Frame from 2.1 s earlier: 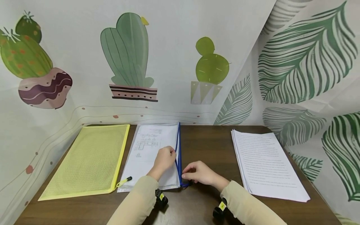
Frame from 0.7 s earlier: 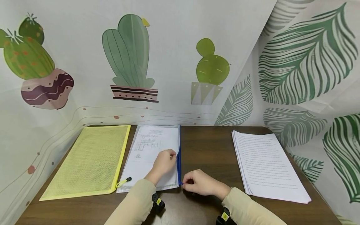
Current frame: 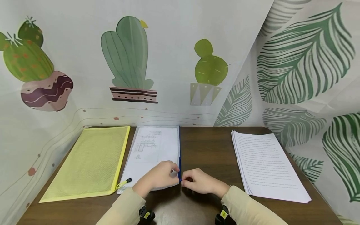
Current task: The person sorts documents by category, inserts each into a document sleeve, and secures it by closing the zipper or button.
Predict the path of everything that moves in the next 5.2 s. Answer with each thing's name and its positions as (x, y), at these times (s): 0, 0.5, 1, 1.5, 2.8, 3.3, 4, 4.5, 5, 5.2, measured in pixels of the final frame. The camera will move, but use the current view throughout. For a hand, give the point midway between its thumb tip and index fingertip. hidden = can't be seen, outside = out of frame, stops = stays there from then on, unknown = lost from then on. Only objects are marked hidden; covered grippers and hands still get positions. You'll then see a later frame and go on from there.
left hand: (179, 176) (175, 183) stops
right hand: (183, 185) (182, 183) (184, 181) (185, 179) (183, 169) (184, 173) (183, 169) (184, 163) (184, 159) (184, 159)

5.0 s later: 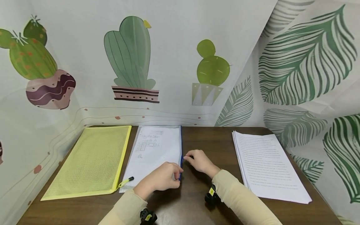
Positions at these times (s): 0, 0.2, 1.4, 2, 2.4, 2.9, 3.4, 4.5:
right hand: (185, 159) (185, 158) (185, 154) (185, 152) (185, 150) (185, 147) (186, 145) (186, 140)

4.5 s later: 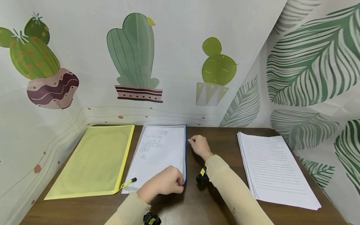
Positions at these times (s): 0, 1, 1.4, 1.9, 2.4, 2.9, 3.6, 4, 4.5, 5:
left hand: (180, 190) (181, 190) (180, 190) (180, 191) (180, 192) (180, 196) (180, 200) (179, 202) (180, 201) (184, 197)
right hand: (189, 141) (190, 136) (189, 134) (190, 132) (192, 132) (195, 130) (198, 128) (198, 127) (198, 128) (195, 132)

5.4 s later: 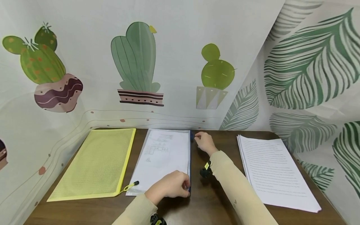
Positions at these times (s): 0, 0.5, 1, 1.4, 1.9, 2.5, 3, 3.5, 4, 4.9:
left hand: (189, 193) (192, 189) (181, 172) (166, 162) (153, 157) (140, 154) (134, 156) (130, 161) (127, 162) (124, 160)
right hand: (196, 137) (199, 143) (202, 148) (211, 150) (219, 151) (230, 151) (240, 152) (252, 153) (262, 157) (287, 163)

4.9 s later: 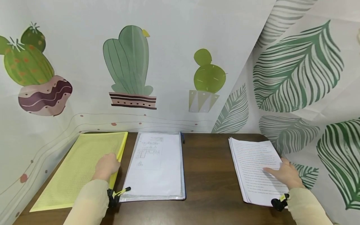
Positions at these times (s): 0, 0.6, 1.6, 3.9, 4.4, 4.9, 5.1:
yellow mesh zipper sleeve: (87, 169) (87, 168) (88, 168) (103, 164) (106, 165) stops
stack of printed papers: (263, 171) (261, 171) hidden hidden (239, 164) (233, 163) (230, 162)
left hand: (115, 164) (115, 165) (113, 163) (121, 159) (126, 156) (129, 158) (129, 158)

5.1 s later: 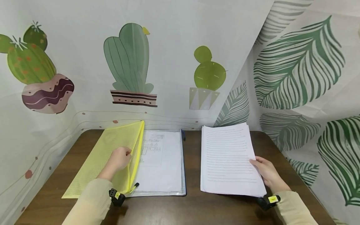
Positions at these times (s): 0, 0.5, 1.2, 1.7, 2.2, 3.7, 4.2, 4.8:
yellow mesh zipper sleeve: (110, 161) (111, 161) (115, 161) (118, 161) (120, 160) (124, 161) stops
stack of printed papers: (230, 159) (223, 158) (216, 157) (215, 154) (207, 156) (187, 158) (184, 161) (182, 156)
left hand: (131, 155) (132, 153) (135, 153) (139, 153) (141, 154) (146, 153) (147, 153) (147, 156)
right hand: (251, 159) (244, 157) (236, 157) (236, 153) (228, 153) (208, 153) (205, 153) (202, 149)

